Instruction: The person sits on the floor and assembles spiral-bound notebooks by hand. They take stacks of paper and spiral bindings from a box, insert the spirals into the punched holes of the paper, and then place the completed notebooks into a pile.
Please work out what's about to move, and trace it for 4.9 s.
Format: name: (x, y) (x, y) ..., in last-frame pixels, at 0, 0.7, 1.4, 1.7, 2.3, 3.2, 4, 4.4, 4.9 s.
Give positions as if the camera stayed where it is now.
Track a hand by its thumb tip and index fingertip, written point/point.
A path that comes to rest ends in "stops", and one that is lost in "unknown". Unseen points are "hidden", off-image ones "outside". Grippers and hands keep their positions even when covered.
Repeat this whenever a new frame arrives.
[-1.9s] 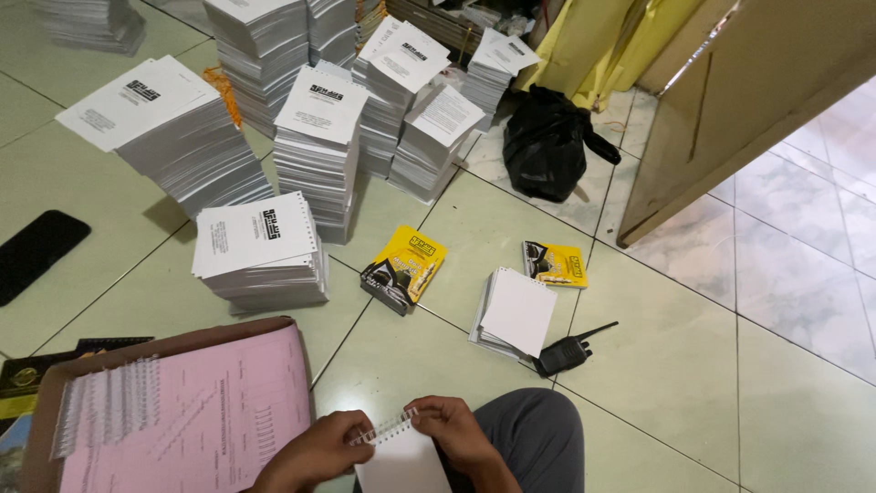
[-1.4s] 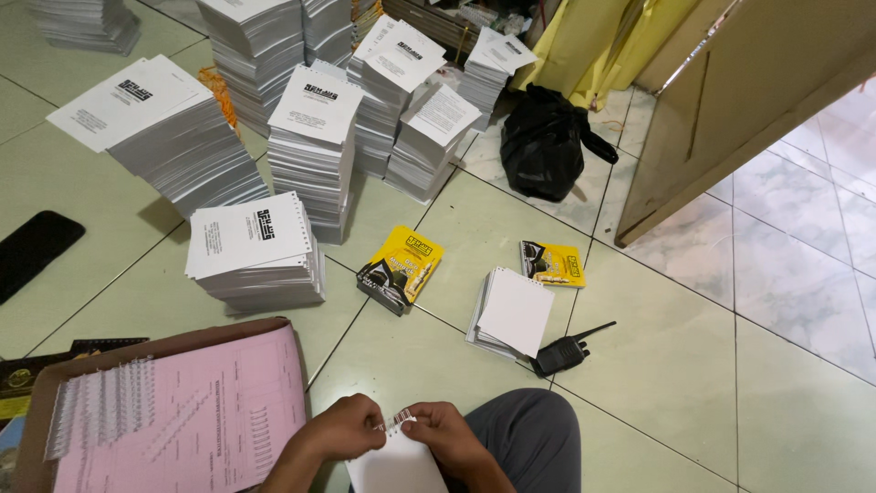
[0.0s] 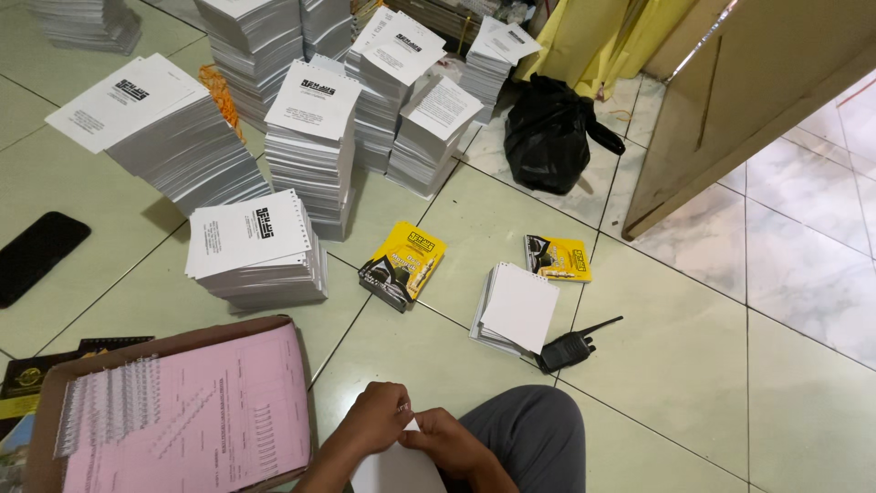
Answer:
white spiral-bound notebook: (398, 470) (403, 472) (399, 462) (401, 453) (402, 448) (402, 453) (400, 461) (393, 462) (393, 464)
left hand: (406, 410)/(404, 416) (412, 402)/(402, 398) (372, 406)/(381, 399) (376, 400)/(380, 393) (370, 402)/(371, 389) (365, 405)/(369, 391) (397, 403)/(405, 393) (399, 413)/(401, 394) (410, 399)/(416, 387)
right hand: (398, 436)/(402, 449) (405, 410)/(407, 423) (405, 410)/(409, 424) (410, 402)/(406, 410) (412, 399)/(404, 403) (411, 402)/(406, 409) (410, 409)/(401, 412) (408, 410)/(401, 425) (409, 415)/(413, 433)

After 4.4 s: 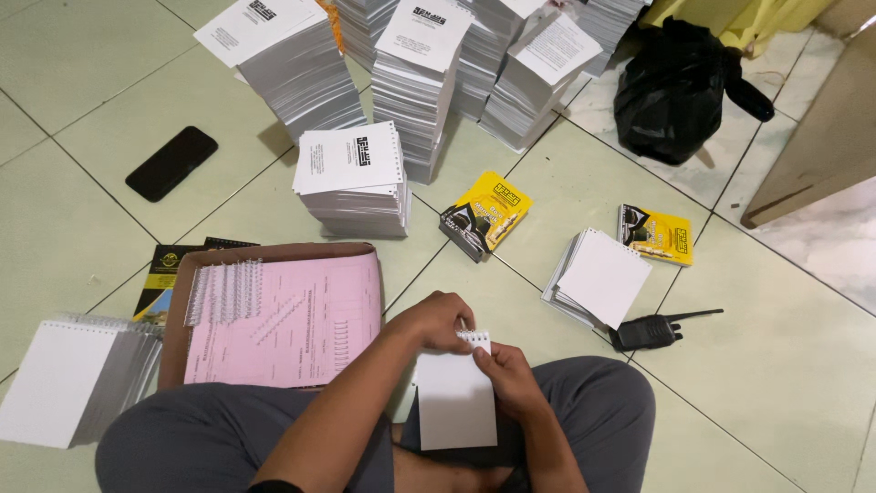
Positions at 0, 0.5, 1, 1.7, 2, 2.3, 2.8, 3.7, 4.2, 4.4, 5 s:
white spiral-bound notebook: (456, 393) (456, 395) (452, 395) (460, 406) (462, 395) (467, 377) (418, 336) (237, 280) (83, 367) (85, 358) (80, 356)
cardboard box with pink paper and spiral bindings: (275, 320) (275, 320) (275, 320) (275, 320) (275, 320) (275, 320) (275, 320) (275, 320) (295, 318) (302, 322) (414, 321)
left hand: (468, 350)/(471, 334) (481, 340)/(487, 330) (472, 349)/(467, 336) (438, 370)/(430, 349) (447, 354)/(450, 338) (446, 337)/(444, 324) (385, 282)/(391, 283) (247, 323)/(209, 276) (116, 383)/(53, 362) (113, 386)/(56, 355) (124, 383)/(61, 355)
right hand: (476, 350)/(466, 363) (476, 355)/(477, 373) (476, 356)/(463, 365) (462, 381)/(454, 362) (464, 375)/(459, 353) (474, 356)/(472, 337) (433, 316)/(431, 291) (294, 267)/(256, 269) (376, 346)/(385, 327) (392, 350)/(393, 334) (498, 333)/(513, 317)

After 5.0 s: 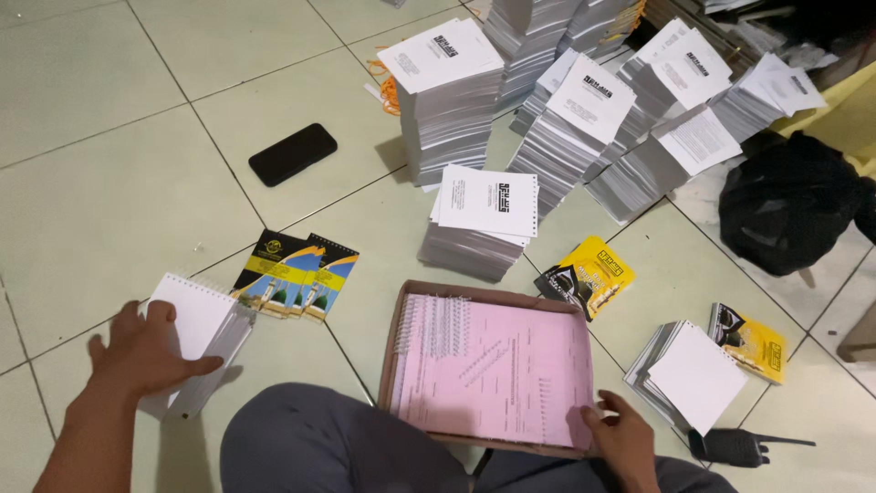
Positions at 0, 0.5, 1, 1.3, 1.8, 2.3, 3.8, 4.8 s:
white spiral-bound notebook: (182, 323) (158, 343) stops
block of punched pages with printed title: (487, 200) (487, 200) (467, 204) (436, 213) (462, 254) (516, 388) (526, 402) (524, 400)
left hand: (223, 364)/(172, 320) (435, 208)/(405, 192) (440, 200)/(426, 192) (413, 211)/(401, 202) (432, 267)/(438, 224) (482, 390)/(485, 374) (499, 404)/(501, 385) (502, 404)/(503, 386)
right hand: (585, 410)/(598, 395) (544, 241)/(557, 230) (502, 256)/(516, 226) (510, 261)/(532, 234) (543, 304)/(554, 276) (542, 407)/(546, 395) (576, 410)/(582, 384) (540, 417)/(547, 390)

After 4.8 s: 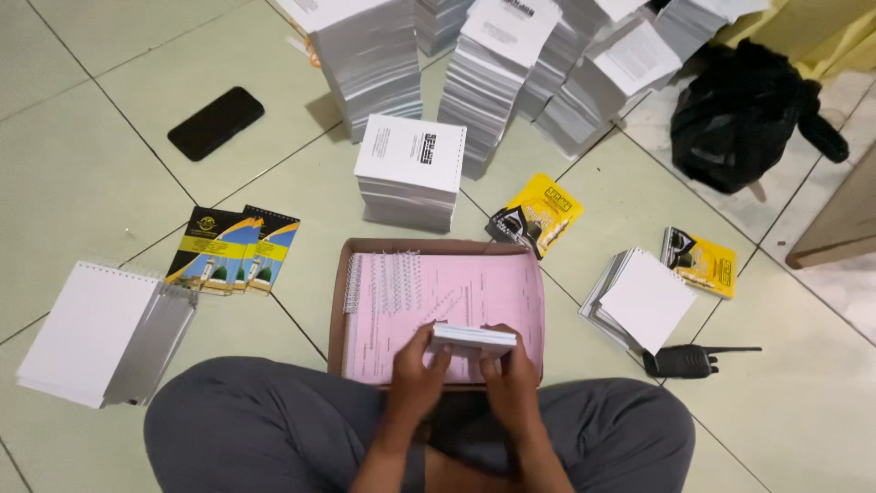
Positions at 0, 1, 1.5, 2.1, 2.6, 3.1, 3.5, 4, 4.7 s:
block of punched pages with printed title: (472, 341) (486, 372) (613, 424) (651, 378) (653, 391) (617, 354) (629, 368) (647, 355) (623, 383)
yellow printed cover: (535, 215) (535, 215) (535, 215) (535, 215) (542, 212) (556, 220) (630, 297) (682, 336) (642, 381)
plain white punched cover sheet: (647, 300) (647, 300) (647, 300) (658, 292) (684, 286) (684, 286) (684, 286) (684, 286) (642, 301)
left hand: (447, 347)/(448, 330) (463, 354)/(475, 335) (563, 312)/(564, 301) (606, 332)/(617, 326) (534, 250)/(534, 222) (543, 248)/(545, 253) (627, 339)/(633, 337) (701, 421)/(671, 416) (607, 301)/(597, 293)
right hand: (487, 355)/(493, 328) (508, 365)/(509, 332) (628, 430)/(624, 392) (663, 389)/(654, 363) (668, 394)/(653, 361) (630, 368)/(634, 339) (627, 358)/(636, 327) (646, 382)/(647, 365) (650, 395)/(644, 372)

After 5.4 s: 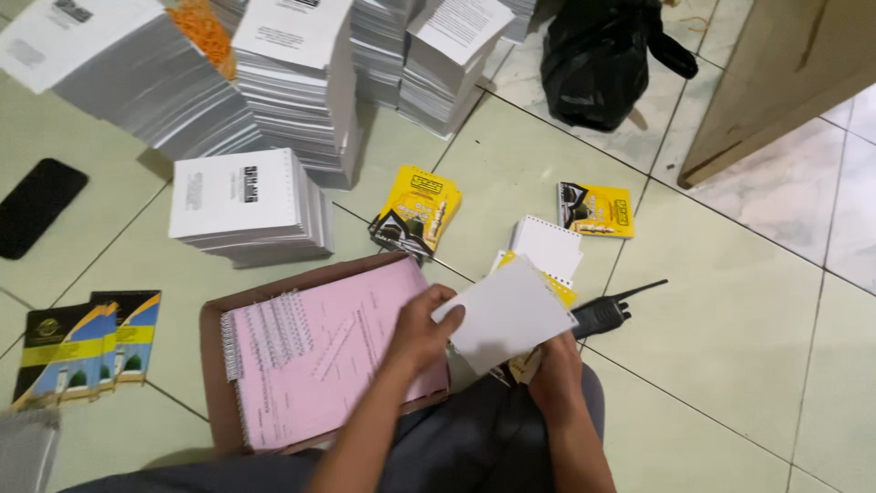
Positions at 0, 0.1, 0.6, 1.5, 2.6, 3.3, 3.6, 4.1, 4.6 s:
block of punched pages with printed title: (527, 331) (520, 327) (512, 317) (497, 307) (377, 388) (271, 425) (280, 429) (475, 364) (473, 366)
yellow printed cover: (537, 322) (526, 316) (502, 308) hidden hidden hidden hidden hidden hidden
plain white punched cover sheet: (504, 315) (503, 318) (514, 317) (497, 311) (383, 386) (282, 418) (292, 421) (483, 361) (480, 363)
left hand: (461, 308)/(456, 305) (465, 315)/(458, 316) (484, 323)/(482, 309) (475, 312)/(458, 274) (318, 378)/(392, 303) (149, 418)/(225, 359) (175, 436)/(258, 357) (343, 376)/(367, 340) (396, 366)/(410, 354)
right hand: (537, 331)/(545, 308) (526, 339)/(540, 306) (515, 328)/(531, 305) (516, 317)/(522, 295) (413, 349)/(399, 308) (338, 374)/(336, 367) (337, 383)/(337, 365) (493, 356)/(486, 339) (492, 357)/(481, 339)

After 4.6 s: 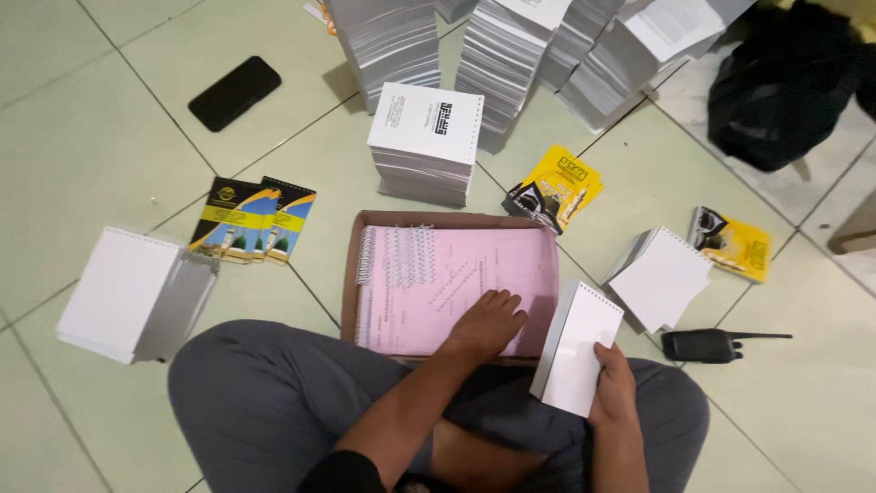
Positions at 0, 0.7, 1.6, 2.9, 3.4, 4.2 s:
block of punched pages with printed title: (574, 349) (568, 349) (479, 350) (457, 342) (456, 342) (449, 346)
plain white punched cover sheet: (580, 349) (574, 349) (479, 350) (457, 342) (456, 342) (449, 346)
white wire spiral binding: hidden hidden (414, 278) (424, 266) (452, 285) (453, 286)
left hand: (501, 325)/(517, 319) (480, 332)/(507, 288) (417, 301)/(450, 261) (426, 280)/(416, 264) (445, 281)/(458, 257) (438, 283)/(445, 289)
right hand: (598, 346)/(587, 328) (593, 344)/(585, 332) (495, 340)/(487, 310) (472, 329)/(460, 309) (470, 326)/(460, 306) (465, 330)/(459, 322)

